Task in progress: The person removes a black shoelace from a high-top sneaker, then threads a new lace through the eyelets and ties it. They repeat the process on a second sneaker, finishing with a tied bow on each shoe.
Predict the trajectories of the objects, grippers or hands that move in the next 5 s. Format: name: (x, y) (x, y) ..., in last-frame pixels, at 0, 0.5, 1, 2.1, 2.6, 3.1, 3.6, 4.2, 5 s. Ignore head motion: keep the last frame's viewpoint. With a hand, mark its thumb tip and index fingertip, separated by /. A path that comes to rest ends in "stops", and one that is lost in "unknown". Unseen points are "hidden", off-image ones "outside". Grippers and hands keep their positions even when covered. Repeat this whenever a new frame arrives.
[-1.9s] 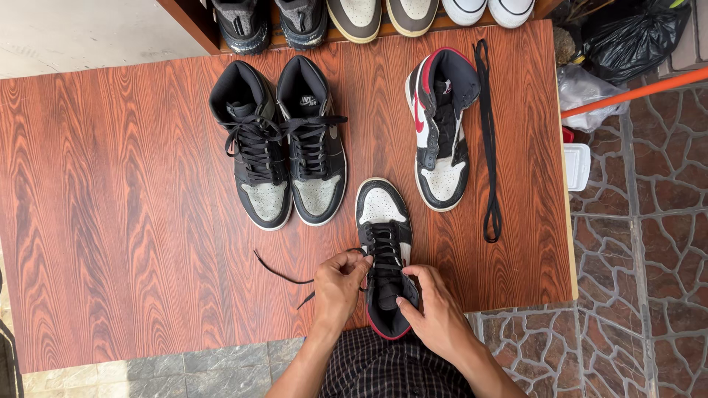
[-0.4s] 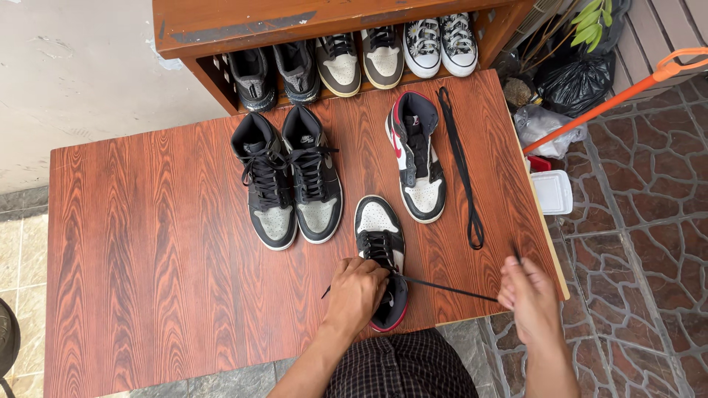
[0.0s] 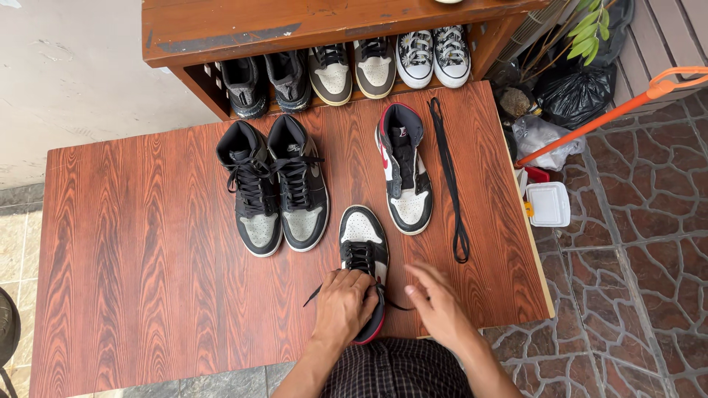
black shoelace: (361, 261) (363, 254) (380, 261) (363, 259) (363, 263) (367, 267) (363, 277) (370, 265) (364, 270)
left hand: (373, 290)/(369, 286) (375, 290)/(378, 268) (351, 255)/(348, 243) (376, 294)/(372, 285) (371, 305)/(380, 284) (366, 307)/(364, 308) (270, 318)/(267, 318) (368, 301)/(363, 286) (330, 319)/(334, 314)
right hand: (408, 289)/(411, 267) (384, 287)/(386, 296) (437, 275)/(443, 293) (390, 290)/(390, 289) (388, 293)/(386, 292) (385, 324)/(400, 309) (402, 295)/(399, 303) (399, 299)/(403, 303) (377, 319)/(384, 297)

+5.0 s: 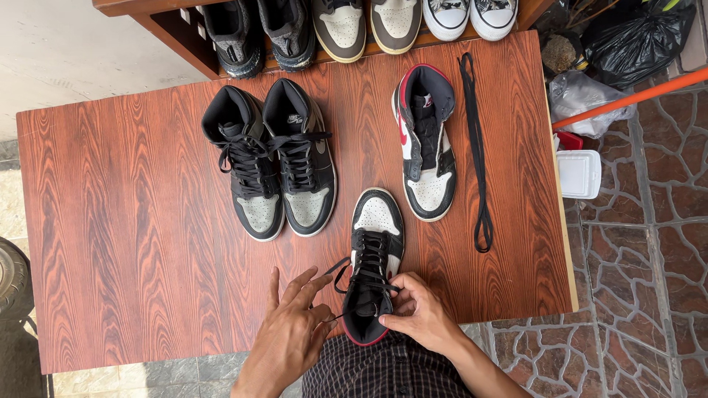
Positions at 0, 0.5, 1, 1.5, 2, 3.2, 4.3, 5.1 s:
black shoelace: (368, 269) (364, 272) (352, 281) (354, 253) (363, 259) (366, 270) (369, 259) (378, 266)
left hand: (330, 328)/(333, 322) (301, 333)/(301, 330) (280, 290)/(274, 285) (264, 254)/(236, 232) (383, 290)/(383, 288) (328, 322)/(331, 314) (396, 290)/(390, 294) (370, 301)/(376, 284)
right hand: (380, 320)/(388, 294) (386, 320)/(388, 285) (402, 299)/(394, 274) (377, 288)/(380, 286) (389, 269)/(382, 263) (409, 292)/(405, 293) (410, 291)/(402, 283) (491, 249)/(480, 252)

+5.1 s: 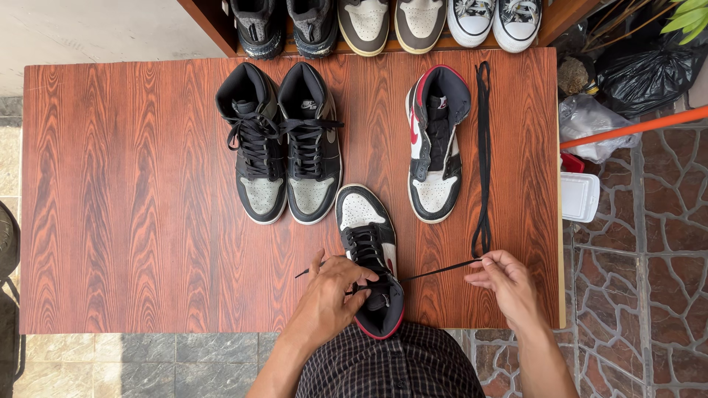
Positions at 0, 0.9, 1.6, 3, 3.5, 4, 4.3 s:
left hand: (364, 296)/(372, 279) (372, 291)/(369, 289) (367, 303)/(364, 277) (377, 293)/(368, 297) (371, 298)/(371, 285) (367, 291)/(366, 283) (370, 316)/(372, 313)
right hand: (487, 258)/(476, 259) (399, 284)/(394, 277) (404, 281)/(398, 276) (434, 261)/(415, 273) (449, 266)/(446, 273) (400, 288)/(397, 284) (401, 285)/(399, 286)

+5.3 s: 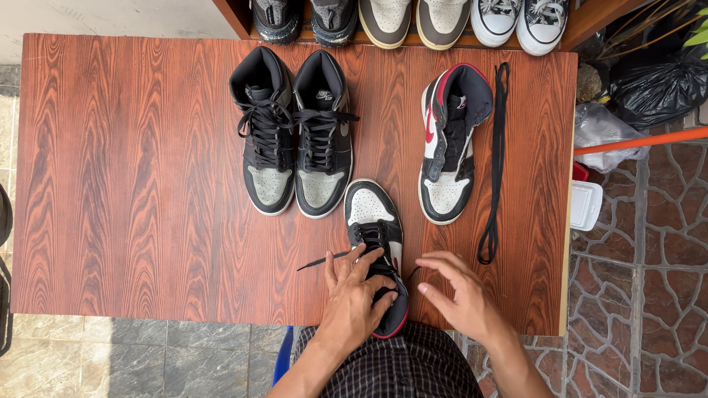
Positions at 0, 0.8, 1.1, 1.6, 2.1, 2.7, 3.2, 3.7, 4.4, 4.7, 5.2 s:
left hand: (394, 299)/(392, 288) (388, 292)/(385, 285) (383, 278)/(378, 274) (387, 286)/(385, 275) (391, 286)/(388, 286) (386, 290)/(381, 288) (398, 289)/(392, 285) (365, 283)/(359, 272) (386, 289)/(376, 288) (380, 295)/(371, 293) (383, 294)/(378, 287)
right hand: (421, 287)/(419, 265) (399, 302)/(402, 277) (400, 300)/(402, 276) (399, 300)/(405, 278) (398, 299)/(406, 277) (403, 299)/(407, 279) (401, 300)/(408, 280) (402, 298)/(409, 279) (406, 279)/(407, 287) (412, 285)/(411, 280) (408, 279)/(406, 282)

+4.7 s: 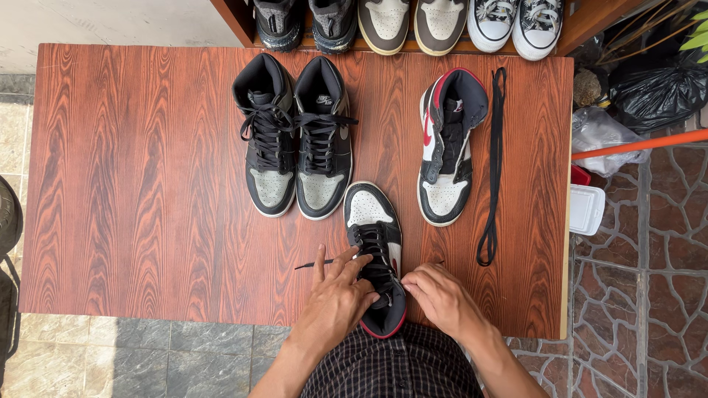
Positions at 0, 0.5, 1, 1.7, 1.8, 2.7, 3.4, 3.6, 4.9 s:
black, white and red high-top sneaker: (376, 260) (374, 260) (374, 260) (373, 258) (374, 257) (373, 259) (385, 266) (387, 272) (379, 274)
left hand: (377, 297)/(368, 295) (380, 296)/(375, 289) (372, 298)/(373, 286) (373, 290)/(377, 268) (364, 289)/(376, 267) (344, 293)/(353, 288) (357, 292)/(363, 294) (352, 292)/(360, 295) (381, 320)/(384, 305)
right hand: (409, 287)/(409, 283) (405, 282)/(404, 285) (454, 267)/(451, 264) (403, 282)/(407, 285) (408, 280)/(413, 285) (426, 293)/(423, 291) (410, 309)/(416, 297) (410, 315)/(416, 300) (398, 320)/(415, 291)

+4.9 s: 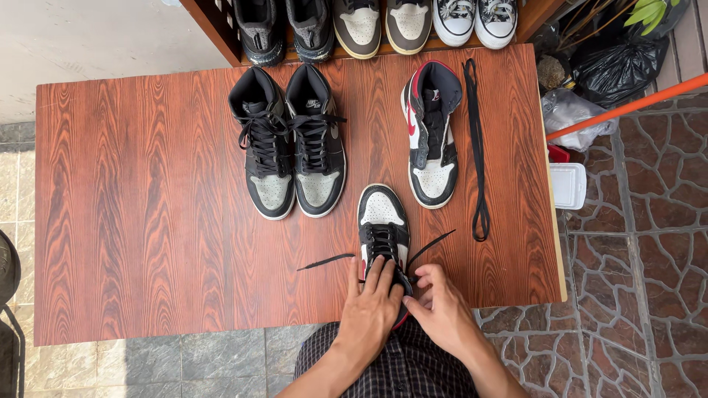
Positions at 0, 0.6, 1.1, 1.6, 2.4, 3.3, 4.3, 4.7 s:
left hand: (391, 300)/(392, 286) (382, 288)/(377, 280) (378, 286)/(375, 272) (377, 285)/(378, 268) (376, 280)/(374, 267) (382, 289)/(382, 267) (383, 299)/(381, 285) (374, 294)/(365, 263)
right hand: (408, 300)/(421, 272) (392, 308)/(398, 273) (398, 280)/(398, 272) (398, 274)/(392, 264) (386, 311)/(378, 298) (376, 303)/(376, 306) (410, 279)/(402, 269) (395, 279)/(391, 266)

